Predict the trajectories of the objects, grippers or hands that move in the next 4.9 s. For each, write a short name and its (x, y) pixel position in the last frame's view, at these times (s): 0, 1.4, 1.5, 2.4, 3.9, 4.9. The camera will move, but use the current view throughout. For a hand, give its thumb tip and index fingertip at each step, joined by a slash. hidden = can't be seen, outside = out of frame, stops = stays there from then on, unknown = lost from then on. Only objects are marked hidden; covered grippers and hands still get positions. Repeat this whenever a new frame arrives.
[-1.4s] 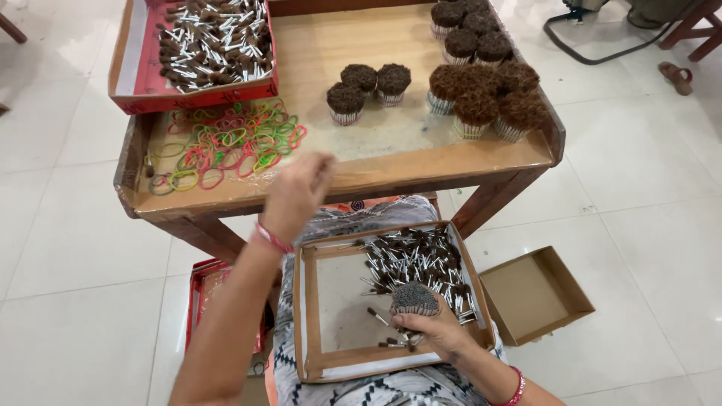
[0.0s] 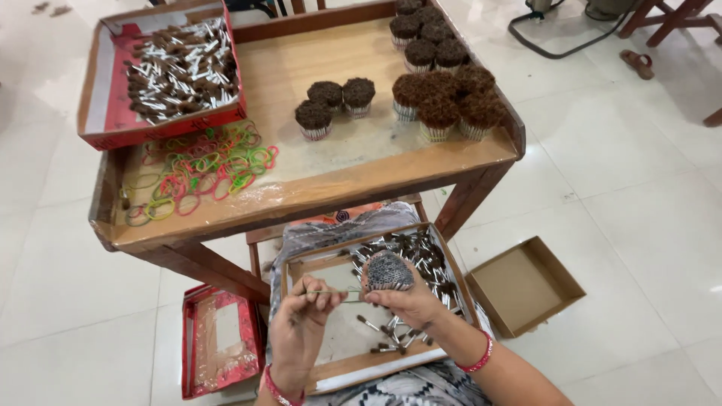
banded bundle of dark brown brushes: (387, 274) (395, 270) (396, 270) (394, 292) (391, 295) (369, 297)
green rubber band: (347, 295) (398, 290) (398, 290) (397, 302) (394, 305) (370, 296)
left hand: (306, 296)/(314, 295) (357, 275)/(349, 248) (365, 278)/(358, 251) (397, 321)/(408, 282) (393, 315)/(403, 281) (384, 317)/(381, 276)
right hand: (373, 298)/(370, 267) (373, 289)/(382, 259) (377, 293)/(380, 261) (375, 313)/(373, 279) (373, 322)/(366, 296) (368, 302)/(363, 295)

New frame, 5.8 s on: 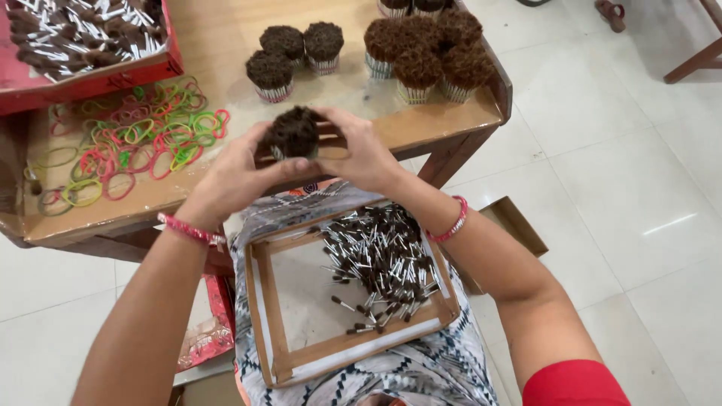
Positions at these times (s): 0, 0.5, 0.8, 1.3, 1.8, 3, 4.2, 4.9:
banded bundle of dark brown brushes: (293, 135) (279, 127) (279, 131) (275, 127) (286, 129) (283, 118) (301, 132) (290, 112)
banded bundle of dark brown brushes: (270, 74) (270, 74) (270, 74) (270, 74) (279, 54) stops
left hand: (304, 167)/(293, 131) (302, 154)/(276, 96) (299, 158)/(281, 96) (292, 150)/(275, 97) (303, 90)/(291, 52) (298, 127)/(287, 96) (300, 115)/(302, 115) (311, 131)/(306, 100)
right hand: (310, 163)/(306, 108) (321, 134)/(293, 107) (303, 126)/(293, 104) (310, 123)/(310, 113) (323, 99)/(325, 93) (336, 105)/(334, 102) (310, 133)/(313, 111) (349, 132)/(351, 121)

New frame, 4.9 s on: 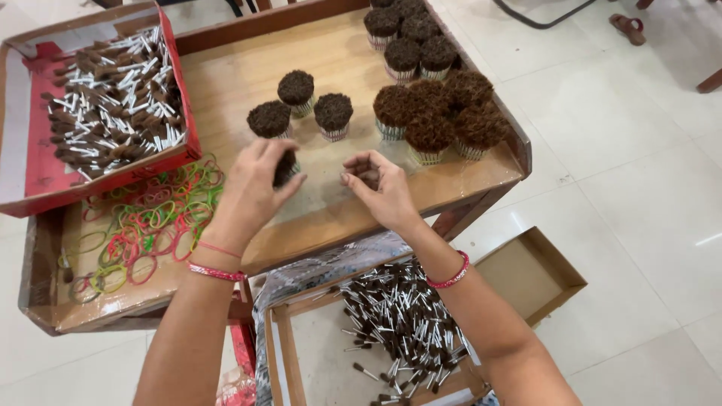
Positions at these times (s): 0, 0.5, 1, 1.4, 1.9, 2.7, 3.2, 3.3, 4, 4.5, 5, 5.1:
banded bundle of dark brown brushes: (284, 168) (285, 188) (286, 188) (290, 181) (283, 179) (276, 180) (292, 144) (292, 144) hidden hidden hidden hidden
bunch of small brushes with metal stems: hidden hidden hidden hidden hidden hidden hidden hidden hidden (387, 358) (390, 335) (400, 335)
shallow brown cardboard tray: (376, 350) (376, 350) (376, 350) (376, 350) (376, 350) (376, 350) (376, 350) (376, 350) (339, 320) (345, 314) stops
left hand: (307, 183)/(299, 154) (303, 201)/(305, 152) (307, 187)/(292, 159) (302, 192)/(293, 164) (299, 199)/(289, 152) (300, 196)/(267, 139) (316, 188)/(263, 128) (311, 207)/(256, 153) (295, 355)/(293, 344) (337, 331)/(337, 316) (355, 319)/(359, 304) (355, 309)/(367, 293)
right hand: (347, 178)/(348, 166) (333, 182)/(323, 167) (335, 176)/(324, 156) (350, 170)/(343, 158) (338, 181)/(332, 166) (339, 180)/(335, 170) (337, 187)/(334, 179) (336, 198)/(330, 188) (393, 398)/(386, 384) (391, 370)/(386, 366) (393, 328)/(379, 319) (401, 327)/(388, 316)

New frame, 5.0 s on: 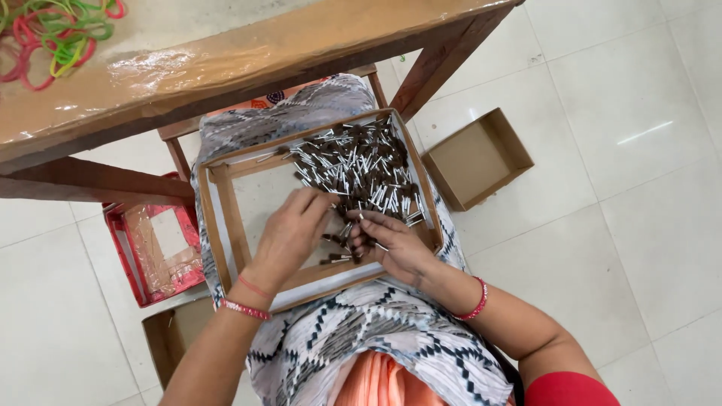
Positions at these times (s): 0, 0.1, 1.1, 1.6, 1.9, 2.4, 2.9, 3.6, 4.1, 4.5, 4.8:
bunch of small brushes with metal stems: (363, 231) (373, 231) (353, 213) (354, 218) (352, 212) (346, 214) (346, 215) (343, 210) (347, 246) (337, 235) (351, 235)
left hand: (329, 214)/(334, 199) (328, 204)/(342, 187) (315, 215)/(314, 207) (348, 216)/(348, 204) (356, 248)/(367, 228) (334, 209)/(334, 197) (332, 214)/(319, 180) (332, 219)/(327, 209) (352, 266)/(357, 221) (307, 191)/(319, 171) (318, 204)/(317, 188)
right hand: (367, 224)/(352, 215) (375, 223)/(361, 212) (358, 199)/(345, 196) (357, 198)/(342, 196) (355, 195)/(343, 197) (345, 207)/(331, 199) (353, 198)/(338, 197) (358, 194)/(341, 198) (338, 231)/(331, 233) (332, 238)/(322, 242) (345, 225)/(329, 234)

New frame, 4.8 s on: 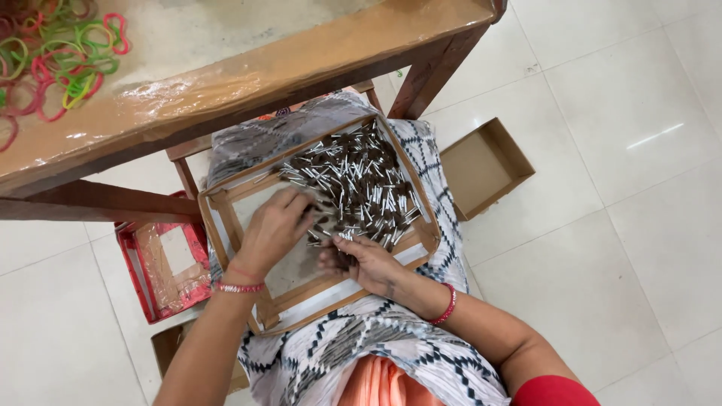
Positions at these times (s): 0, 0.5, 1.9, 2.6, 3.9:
bunch of small brushes with metal stems: (344, 246) (344, 236) (338, 251) (343, 235) (363, 237)
left hand: (310, 216)/(309, 201) (326, 266)/(330, 250) (341, 274)/(345, 232) (325, 238)/(321, 223) (343, 258)/(354, 238)
right hand: (338, 236)/(323, 245) (341, 227)/(331, 225) (331, 242)/(320, 237) (338, 228)/(330, 236) (359, 229)/(347, 233)

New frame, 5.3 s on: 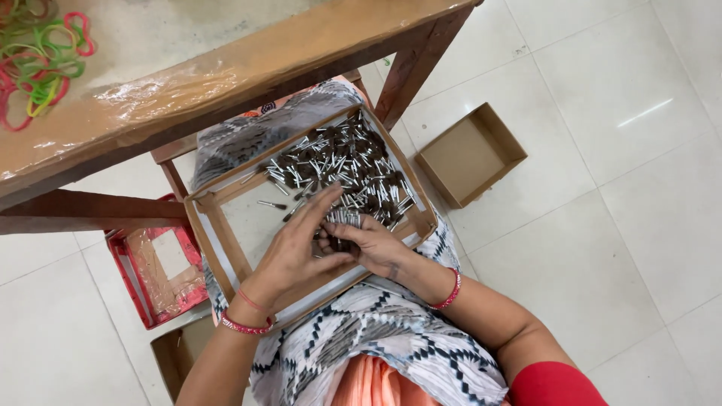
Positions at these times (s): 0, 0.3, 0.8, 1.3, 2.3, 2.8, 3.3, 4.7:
bunch of small brushes with metal stems: (342, 227) (346, 250) (375, 228) (385, 207) (421, 192) (374, 214) (367, 213) (394, 218)
left hand: (349, 256)/(344, 196) (349, 272)/(357, 221) (338, 203)/(349, 187) (333, 216)/(336, 202) (362, 211)/(368, 208) (342, 247)/(363, 224) (351, 237)/(340, 199) (381, 230)/(385, 217)
right hand: (334, 226)/(325, 228) (331, 246)/(319, 234) (368, 220)/(359, 221) (378, 202)/(368, 197) (413, 187)/(401, 182) (364, 208)/(354, 207) (360, 208)/(350, 204) (388, 205)/(374, 204)

